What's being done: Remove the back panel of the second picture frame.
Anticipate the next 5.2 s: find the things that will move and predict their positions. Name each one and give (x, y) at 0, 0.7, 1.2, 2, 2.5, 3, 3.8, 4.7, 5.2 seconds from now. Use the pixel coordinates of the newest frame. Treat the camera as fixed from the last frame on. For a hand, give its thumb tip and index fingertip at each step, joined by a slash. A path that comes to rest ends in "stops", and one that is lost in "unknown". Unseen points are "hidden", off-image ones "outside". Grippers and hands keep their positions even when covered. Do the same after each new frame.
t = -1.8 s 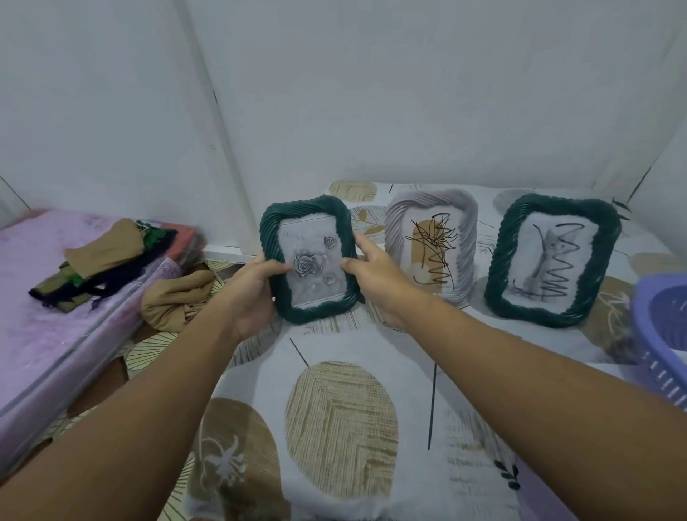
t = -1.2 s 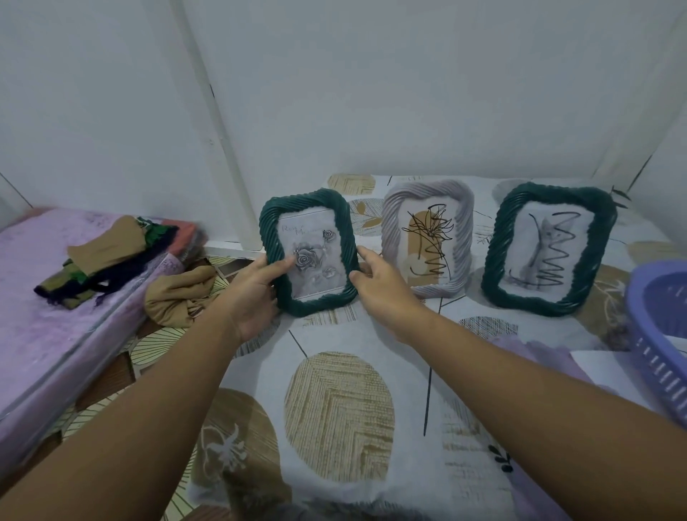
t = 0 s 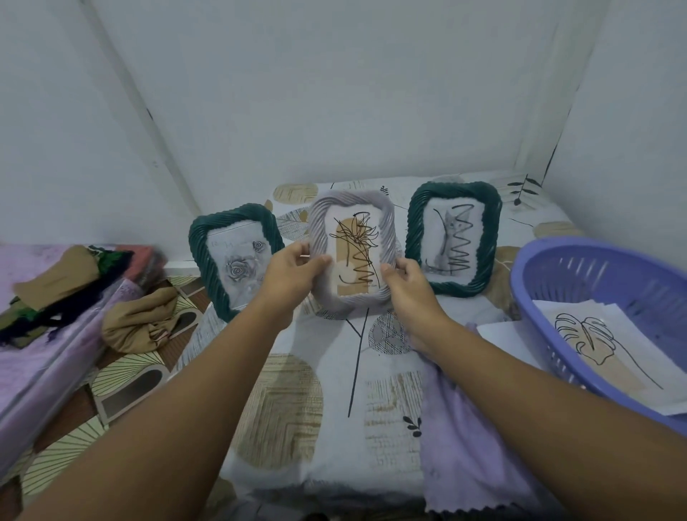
gray picture frame: (352, 251) (343, 281) (326, 264) (348, 366) (348, 368) (350, 368) (349, 365) (346, 375) (346, 373)
paper with plant drawing on orange block: (353, 252) (343, 280) hidden hidden hidden hidden hidden hidden hidden
left hand: (326, 257)/(326, 253) (306, 292)/(312, 293) (334, 251)/(327, 273) (302, 332)/(296, 354) (309, 317)/(307, 323) (308, 319)/(306, 329) (300, 320)/(305, 326) (317, 425)/(307, 398) (324, 433)/(320, 411)
right hand: (385, 262)/(385, 258) (381, 282)/(356, 280) (348, 310)/(342, 274) (361, 342)/(381, 329) (365, 310)/(371, 308) (364, 311)/(370, 316) (373, 309)/(370, 313) (382, 422)/(382, 393) (381, 427)/(380, 392)

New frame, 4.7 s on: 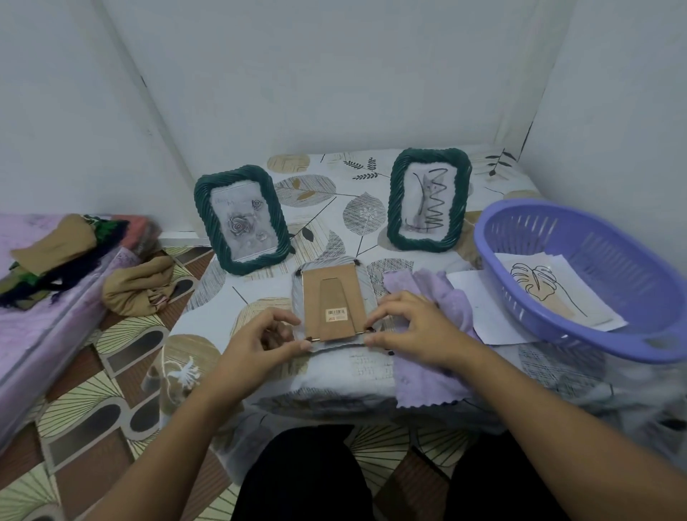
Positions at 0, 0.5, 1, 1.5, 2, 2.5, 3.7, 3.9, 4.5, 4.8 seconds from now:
gray picture frame: (334, 305) (334, 305) (334, 305) (334, 305) (326, 305) (316, 306) (317, 307) (318, 311) (326, 306) (313, 308)
brown cardboard back panel: (334, 303) (333, 303) (334, 303) (335, 302) (325, 302) (314, 302) (317, 294) (317, 290) (367, 275) (393, 280)
left hand: (310, 344)/(302, 325) (315, 350)/(313, 334) (315, 349)/(316, 343) (313, 343)/(315, 334) (288, 300)/(286, 286) (284, 297)/(282, 290) (295, 278)/(296, 294) (298, 277)/(300, 293) (288, 293)/(283, 290) (270, 297)/(269, 293)
right hand: (363, 339)/(364, 321) (362, 346)/(362, 322) (363, 345)/(362, 324) (361, 344)/(361, 327) (348, 289)/(356, 279) (303, 299)/(325, 268) (298, 286)/(335, 267) (300, 285)/(338, 264) (366, 266)/(378, 247) (390, 267)/(404, 258)

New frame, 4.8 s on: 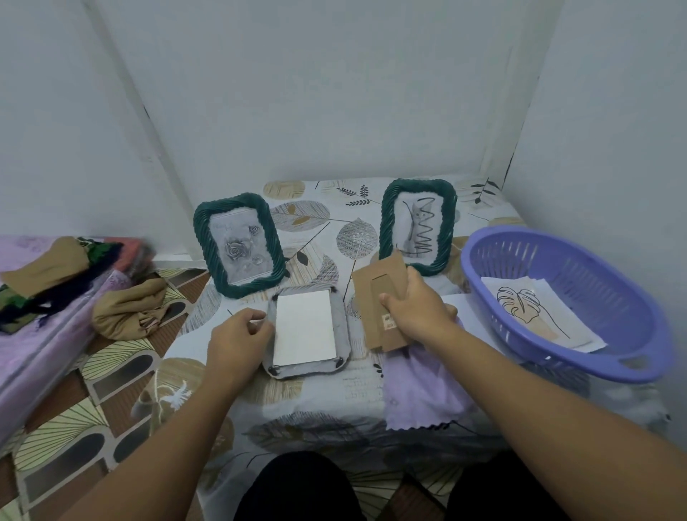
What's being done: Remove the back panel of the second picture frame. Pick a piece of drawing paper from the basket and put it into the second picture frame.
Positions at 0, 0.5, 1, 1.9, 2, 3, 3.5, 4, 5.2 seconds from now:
brown cardboard back panel: (385, 303) (368, 319) (377, 316) stops
paper with plant drawing on orange block: (304, 328) (304, 328) (289, 329) (305, 300) (321, 290) (483, 318) (483, 338) (472, 331) (472, 331)
paper with monstera leaf drawing: (534, 313) (534, 313) (534, 313) (534, 313) (534, 313) (534, 313) (534, 313) (519, 313) (513, 306)
left hand: (265, 320)/(264, 316) (259, 326)/(261, 323) (258, 325)/(260, 320) (259, 318)/(259, 318) (256, 309)/(257, 311) (453, 312)/(443, 325) (478, 326)/(443, 323) (453, 266)/(438, 282) (488, 285)/(470, 301)
right hand: (382, 291)/(395, 282) (367, 309)/(390, 293) (302, 315)/(323, 313) (325, 287)/(328, 291) (342, 278)/(345, 281) (487, 296)/(514, 316) (482, 300)/(496, 316) (520, 280)/(527, 294) (547, 309)/(550, 306)

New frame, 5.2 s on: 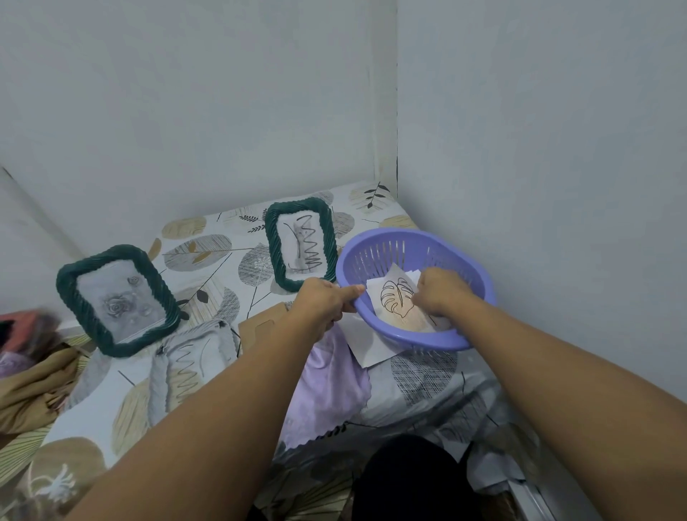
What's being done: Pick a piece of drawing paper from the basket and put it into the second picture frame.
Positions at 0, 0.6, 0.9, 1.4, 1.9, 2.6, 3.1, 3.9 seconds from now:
brown cardboard back panel: (262, 327) (262, 327) (262, 327) (262, 327) (262, 327) (262, 327) (262, 327) (260, 346)
paper with monstera leaf drawing: (401, 299) (351, 259) (279, 255) (198, 340) (191, 354) (197, 367) stops
left hand: (360, 288)/(351, 306) (333, 225)/(342, 246) (257, 258)/(263, 269) (161, 330)/(155, 338) (164, 360)/(162, 366) (176, 370)/(163, 372) (178, 374)/(167, 369) (147, 370)/(148, 371)
right hand: (421, 296)/(422, 293) (353, 247)/(357, 256) (271, 284)/(286, 274) (205, 337)/(211, 335) (203, 348)/(212, 352) (212, 363)/(225, 352) (208, 364)/(217, 344) (256, 338)/(286, 310)

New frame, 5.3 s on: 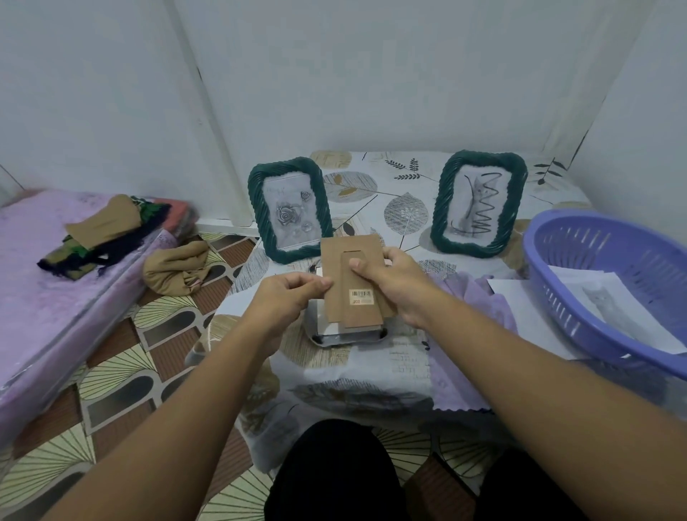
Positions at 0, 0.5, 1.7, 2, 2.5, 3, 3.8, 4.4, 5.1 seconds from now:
gray picture frame: (338, 317) (338, 317) (347, 298) (347, 294) (348, 293) (352, 292) (354, 292) (346, 293) (352, 297)
brown cardboard back panel: (356, 281) (346, 292) (347, 300) stops
left hand: (329, 281)/(328, 290) (323, 287)/(320, 298) (316, 269)/(309, 274) (322, 271)/(310, 267) (322, 273)/(311, 265) (323, 273)/(312, 264) (324, 274)/(318, 269) (322, 274)/(319, 272) (326, 340)/(312, 339)
right hand: (352, 260)/(362, 255) (363, 284)/(364, 275) (374, 267)/(379, 263) (361, 271)/(371, 260) (361, 271)/(373, 256) (362, 272)/(375, 256) (359, 273)/(367, 260) (338, 306)/(342, 282) (340, 308)/(347, 287)

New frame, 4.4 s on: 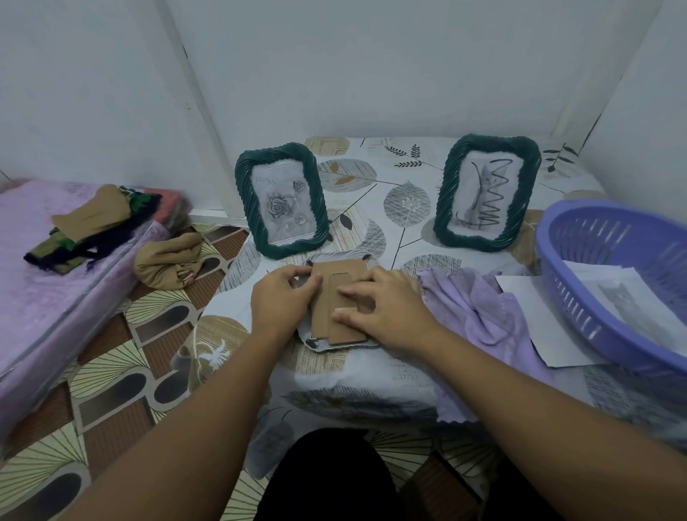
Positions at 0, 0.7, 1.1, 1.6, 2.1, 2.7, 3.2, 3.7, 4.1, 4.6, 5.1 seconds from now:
left hand: (317, 271)/(314, 269) (321, 344)/(305, 343) (323, 334)/(307, 341) (310, 304)/(301, 318) (338, 308)/(338, 296) stops
right hand: (334, 307)/(339, 280) (336, 309)/(344, 285) (335, 309)/(342, 285) (336, 310)/(343, 286) (341, 307)/(342, 287) (380, 338)/(373, 319) (378, 337)/(376, 323) (374, 340)/(378, 328) (374, 331)/(385, 329) (382, 281)/(382, 274) (394, 253)/(393, 268)

